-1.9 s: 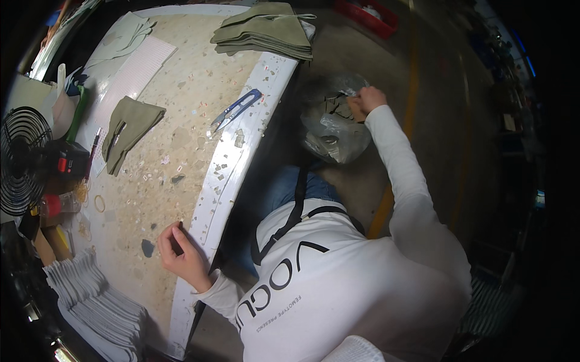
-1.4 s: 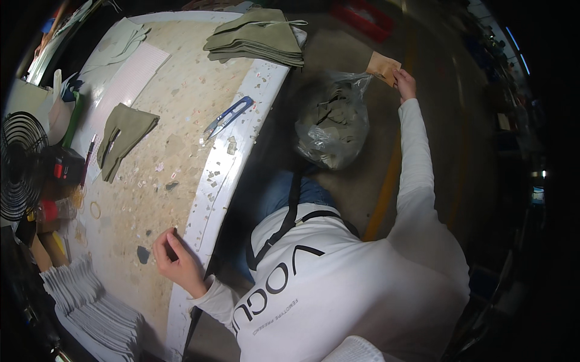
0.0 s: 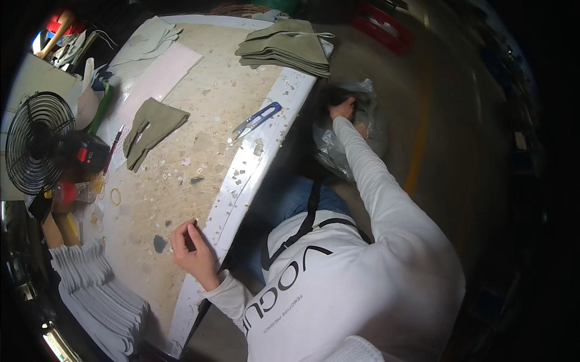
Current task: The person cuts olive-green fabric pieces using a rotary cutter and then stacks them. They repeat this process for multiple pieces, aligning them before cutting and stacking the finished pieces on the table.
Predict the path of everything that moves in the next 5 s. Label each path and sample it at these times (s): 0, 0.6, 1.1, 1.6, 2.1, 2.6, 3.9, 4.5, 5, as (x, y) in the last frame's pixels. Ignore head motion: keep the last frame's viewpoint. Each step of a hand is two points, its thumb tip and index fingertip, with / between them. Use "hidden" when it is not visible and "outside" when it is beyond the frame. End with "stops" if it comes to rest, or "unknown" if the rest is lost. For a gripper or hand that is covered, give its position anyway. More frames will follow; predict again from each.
thick bundle of olive fabric pieces: (344, 104) (351, 114) (371, 89) (133, 164) (156, 278) (158, 289) (161, 246) (172, 267) (169, 275)
pale tie string: hidden hidden (364, 93) (261, 183) (167, 271) hidden (149, 251) (161, 275) (162, 274)
left hand: (189, 227)/(191, 223) (191, 226)/(193, 222) (192, 226)/(193, 223) (178, 259)/(180, 244) (166, 304)/(159, 298) (162, 289)/(152, 290) (155, 282)/(157, 257) (180, 285)/(162, 286) (190, 279)/(160, 285)
right hand: (327, 104)/(350, 97) (341, 106)/(360, 99) (367, 74)/(386, 64) (147, 176)/(141, 125) (207, 262)/(187, 272) (152, 270)/(146, 271) (135, 201)/(126, 200) (132, 214)/(126, 217) (166, 266)/(160, 259)

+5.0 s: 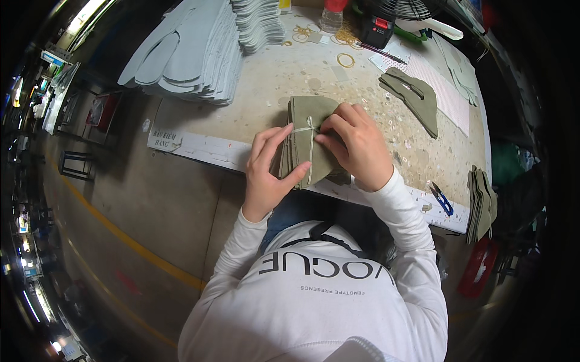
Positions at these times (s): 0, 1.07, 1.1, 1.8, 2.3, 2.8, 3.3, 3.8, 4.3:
thick bundle of olive fabric pieces: (313, 140) (310, 144) (311, 145) (289, 151) (291, 148) (303, 149) (331, 143) (337, 147) (319, 148)
pale tie string: (309, 130) (280, 128) (281, 130) (260, 128) outside hidden hidden hidden hidden
left hand: (306, 164)/(289, 127) (272, 129)/(274, 131) (272, 130)/(274, 131) (257, 129)/(250, 118) (274, 154)/(253, 134) (279, 141)/(270, 120) (316, 151)/(307, 117) (327, 162)/(313, 122) (321, 161)/(304, 122)
right hand: (322, 137)/(330, 130) (300, 137)/(296, 117) (297, 140)/(292, 119) (257, 140)/(261, 135) (282, 10)/(274, 0) (350, 108)/(345, 97) (324, 176)/(346, 134) (353, 171)/(359, 137) (371, 157)/(369, 129)

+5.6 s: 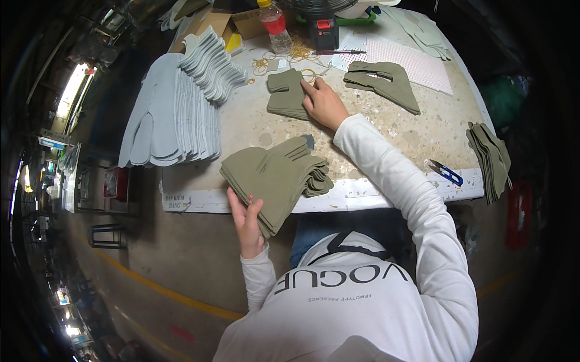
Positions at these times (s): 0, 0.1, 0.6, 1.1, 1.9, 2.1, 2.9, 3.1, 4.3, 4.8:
thick bundle of olive fabric pieces: (272, 179) (273, 180) (274, 177) (277, 151) (304, 148) (308, 166) (287, 171) (282, 172) (294, 163) (291, 170)
small stack of slit olive fabric: hidden hidden hidden hidden hidden (308, 132) (342, 42) (324, 75) (319, 73) (319, 73)
left hand: (259, 200)/(236, 177) (260, 200)/(237, 176) (259, 200)/(237, 176) (279, 167)/(253, 143) (287, 152)/(281, 130) (298, 157)/(281, 131) unknown
right hand: (306, 97)/(302, 81) (306, 97)/(303, 83) (317, 97)/(312, 87) (293, 154)/(283, 139) (313, 182)/(309, 142) (326, 161)/(321, 136) (347, 46)/(337, 28) (329, 95)/(314, 78) (298, 179)/(299, 148) (325, 161)/(319, 139)

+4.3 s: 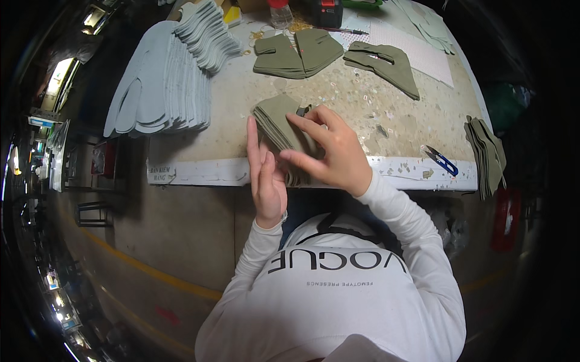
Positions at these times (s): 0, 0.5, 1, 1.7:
thick bundle of olive fabric pieces: (286, 134) (284, 142) (216, 178) (177, 202)
stack of long-slotted olive fabric: hidden (308, 127) (349, 114) (247, 149)
left hand: (268, 153)/(249, 118) (293, 154)/(253, 118) (187, 178)/(174, 150) (161, 211)/(149, 175)
right hand: (290, 150)/(293, 118) (320, 135)/(315, 111) (347, 94)/(333, 83) (339, 143)/(335, 128)

